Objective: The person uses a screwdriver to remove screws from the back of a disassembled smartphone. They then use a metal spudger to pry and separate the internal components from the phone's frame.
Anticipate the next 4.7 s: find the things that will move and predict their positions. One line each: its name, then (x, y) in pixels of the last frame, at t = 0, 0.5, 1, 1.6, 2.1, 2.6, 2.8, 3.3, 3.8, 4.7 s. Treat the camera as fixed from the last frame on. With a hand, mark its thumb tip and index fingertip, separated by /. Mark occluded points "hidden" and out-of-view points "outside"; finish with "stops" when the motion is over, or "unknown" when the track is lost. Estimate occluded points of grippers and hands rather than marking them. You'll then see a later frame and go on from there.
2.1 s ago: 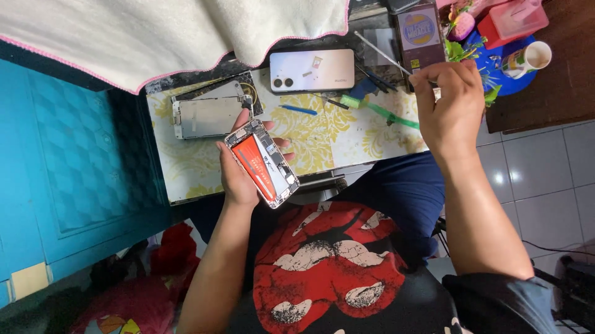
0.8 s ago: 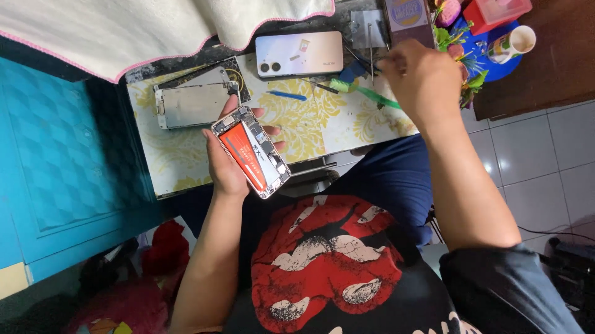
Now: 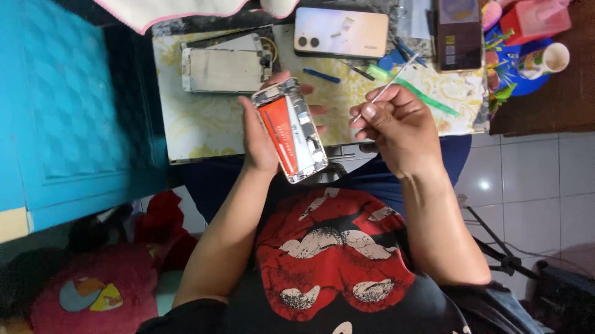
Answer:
opened smartphone with orange battery: (290, 131) (295, 138) (296, 136) (297, 132) (299, 131) (302, 136) (307, 136) (299, 126) (301, 133) (295, 133)
thin metal spudger: (385, 87) (362, 88) (359, 106) (354, 97) (337, 98) (346, 97) (350, 102) (370, 94) (339, 97) (348, 99)
left hand: (238, 99)/(285, 73) (266, 108)/(297, 85) (298, 119)/(298, 83) (291, 112)/(299, 81) (286, 111)/(286, 71) (300, 96)/(304, 97) (288, 92)/(298, 98) (283, 84)/(291, 83) (298, 97)/(302, 91) (242, 94)/(302, 78)
right hand: (366, 108)/(370, 98) (339, 104)/(342, 103) (327, 112)/(339, 111) (324, 106)/(330, 102) (309, 105)/(316, 101) (316, 98)/(323, 96) (321, 98)/(328, 99) (348, 96)/(357, 94) (318, 96)/(324, 96) (324, 101)/(325, 102)

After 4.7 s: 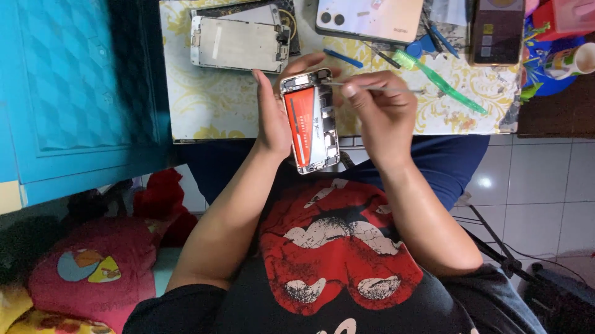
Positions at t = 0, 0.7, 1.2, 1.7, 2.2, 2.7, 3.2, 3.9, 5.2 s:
thin metal spudger: (374, 87) (337, 99) (337, 99) (338, 100) (337, 100) (337, 99) (354, 84) (395, 87) (330, 105)
left hand: (256, 73)/(324, 60) (260, 74)/(327, 62) (261, 74)/(326, 64) (262, 76)/(329, 66) (262, 76)/(326, 66) (262, 76)/(327, 66) (263, 70)/(325, 66) (309, 69)/(319, 75) (244, 73)/(321, 56)
right hand: (347, 87)/(348, 88) (313, 93)/(319, 94) (312, 94)/(316, 94) (313, 93)/(316, 95) (312, 94)/(311, 95) (311, 94)/(311, 93) (339, 77)/(349, 85) (381, 73)/(380, 84) (300, 95)/(306, 99)

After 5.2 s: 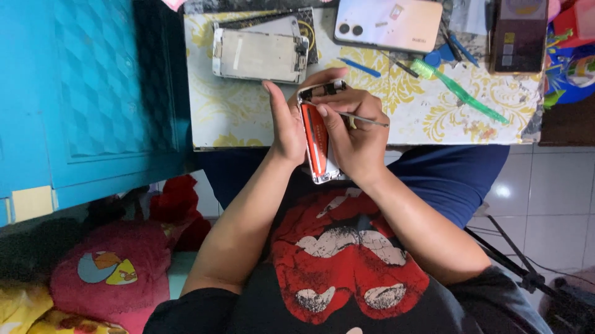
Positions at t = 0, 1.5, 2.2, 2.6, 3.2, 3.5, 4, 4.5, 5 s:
thin metal spudger: (349, 115) (349, 114) (350, 114) (370, 101) (394, 110) (361, 120) (349, 122) stops
left hand: (264, 84)/(340, 66) (265, 85)/(344, 68) (265, 86)/(345, 69) (318, 86)/(341, 87) (282, 74)/(352, 85) (272, 87)/(352, 83) (272, 88)/(349, 84) (269, 88)/(344, 87) (265, 88)/(342, 87)
right hand: (319, 105)/(325, 108) (320, 103)/(328, 110) (321, 103)/(329, 110) (347, 92)/(352, 97) (363, 100)/(373, 110) (336, 110)/(348, 117) (325, 111)/(340, 117) stops

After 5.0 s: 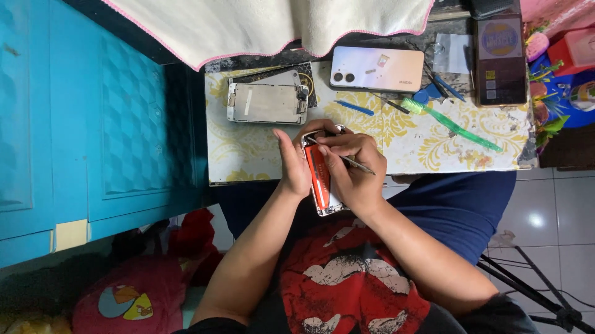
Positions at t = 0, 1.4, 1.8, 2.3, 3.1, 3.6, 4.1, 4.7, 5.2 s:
opened smartphone with orange battery: (327, 172) (327, 171) (327, 172) (327, 171) (326, 170) (327, 170) (331, 171) (343, 166) (316, 141)
thin metal spudger: (342, 157) (343, 156) (344, 156) (345, 156) (345, 154) (344, 154) (374, 129) (402, 125) (397, 154)
left hand: (269, 130)/(337, 126) (270, 131)/(339, 128) (270, 129)/(338, 126) (270, 129)/(339, 126) (268, 130)/(339, 124) (268, 129)/(336, 124) (291, 122)/(333, 123) (346, 121)/(352, 127) (303, 119)/(291, 88)
right hand: (321, 147)/(333, 154) (321, 148)/(334, 153) (323, 148)/(336, 153) (323, 148)/(336, 151) (323, 146)/(337, 151) (322, 146)/(336, 151) (358, 123)/(367, 130) (382, 114)/(391, 127) (377, 134)/(357, 136)

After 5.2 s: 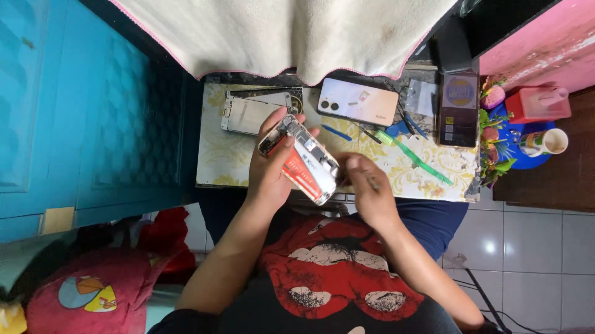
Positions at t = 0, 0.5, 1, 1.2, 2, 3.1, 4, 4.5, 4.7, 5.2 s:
opened smartphone with orange battery: (300, 160) (330, 167) (325, 177) (327, 172) (316, 172) (314, 178) (313, 178) stops
thin metal spudger: (367, 178) (388, 159) (361, 156) (372, 131) (364, 157) (336, 170) (338, 170) (377, 133) (368, 146) (413, 122)
left hand: (292, 141)/(284, 111) (306, 171)/(303, 142) (332, 182)/(342, 169) (345, 178)/(351, 167) (318, 160)/(314, 132) (307, 152)/(310, 134) stops
right hand: (353, 159)/(336, 158) (363, 146)/(365, 139) (328, 147)/(330, 135) (392, 123)/(363, 115) (349, 151)/(352, 146) (318, 159)/(323, 162) (318, 160)/(322, 163) (377, 151)/(368, 135) (371, 158)/(378, 151) (420, 137)/(422, 134)

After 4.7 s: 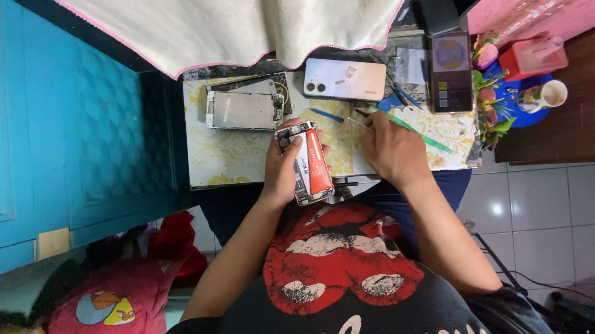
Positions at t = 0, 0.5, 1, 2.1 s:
opened smartphone with orange battery: (305, 162) (304, 163) (306, 162) (291, 158)
thin metal spudger: (361, 124) (404, 93) (395, 91) (395, 91)
left hand: (301, 138)/(299, 121) (300, 138)/(299, 121) (278, 131)/(299, 120) (304, 153)/(302, 125)
right hand: (365, 137)/(372, 128) (413, 108)/(416, 104) (376, 121)/(379, 116) (372, 115)/(374, 104)

